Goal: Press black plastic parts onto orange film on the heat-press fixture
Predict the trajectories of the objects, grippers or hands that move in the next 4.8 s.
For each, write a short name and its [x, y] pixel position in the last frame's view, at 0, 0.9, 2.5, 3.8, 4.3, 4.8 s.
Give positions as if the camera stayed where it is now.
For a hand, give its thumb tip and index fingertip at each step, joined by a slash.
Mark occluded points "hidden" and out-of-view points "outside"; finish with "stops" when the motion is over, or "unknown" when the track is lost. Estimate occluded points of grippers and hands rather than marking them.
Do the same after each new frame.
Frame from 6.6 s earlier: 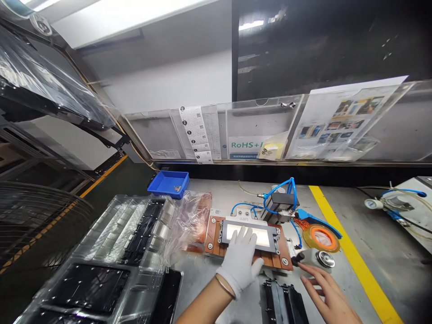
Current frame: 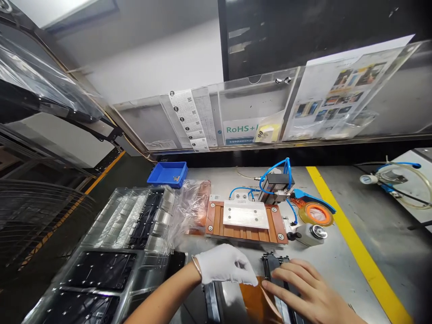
black plastic frame part: [213, 303] [213, 303] [213, 303] [249, 248] [247, 227] [245, 216]
orange film strip: [257, 302] [249, 234] [244, 213] [245, 215] [245, 215] hidden
left hand: [258, 284]/[257, 285] [223, 223]/[223, 229] [225, 212]/[219, 214] [233, 248]/[238, 245] [239, 238]/[241, 236] [239, 229]/[244, 227]
right hand: [291, 291]/[264, 283] [281, 237]/[269, 250] [262, 211]/[273, 219] unknown

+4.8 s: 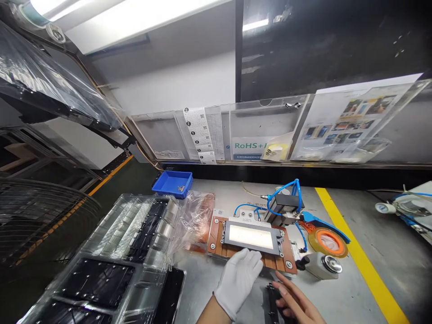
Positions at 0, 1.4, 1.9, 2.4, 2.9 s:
black plastic frame part: [252, 238] [254, 267] [249, 313] [252, 318] [247, 315]
left hand: [245, 252]/[250, 250] [224, 256]/[222, 252] [207, 282]/[208, 268] [237, 314]/[237, 322] outside
right hand: [281, 286]/[273, 275] [286, 282]/[283, 277] unknown

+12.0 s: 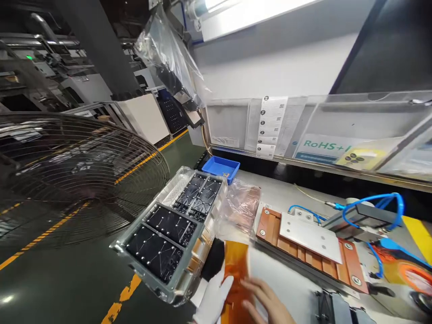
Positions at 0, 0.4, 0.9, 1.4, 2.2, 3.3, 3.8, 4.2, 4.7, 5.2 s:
orange film strip: hidden hidden [270, 294] [280, 283] [295, 267] [322, 290] [315, 295] [309, 301] [301, 307] [321, 258]
stack of orange film sheets: [236, 279] [249, 284] [257, 302] [254, 300] [247, 294] stops
left hand: [235, 275]/[236, 268] [251, 285]/[253, 292] [259, 294]/[261, 295] [258, 286]/[256, 290] [240, 254]/[237, 264] [232, 254]/[225, 264] [238, 253]/[239, 262] [275, 279]/[281, 278] [280, 282]/[278, 288] [290, 233]/[284, 238]
right hand: [246, 305]/[238, 286] [254, 287]/[249, 283] [271, 276]/[264, 280] [283, 267]/[275, 269] [321, 263]/[318, 264] [366, 279]/[362, 282] unknown

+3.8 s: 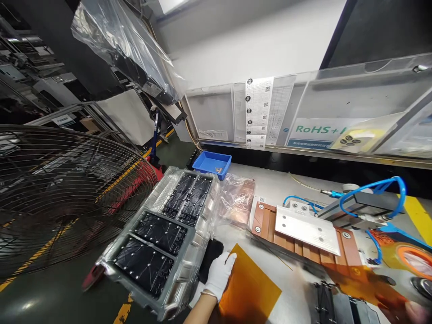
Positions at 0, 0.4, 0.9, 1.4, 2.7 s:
orange film strip: [313, 296] [306, 304] [297, 314] [317, 256] [306, 227]
left hand: [233, 254]/[235, 262] [270, 284]/[276, 280] [275, 288]/[273, 294] [284, 232]/[277, 238] [277, 215]/[275, 215]

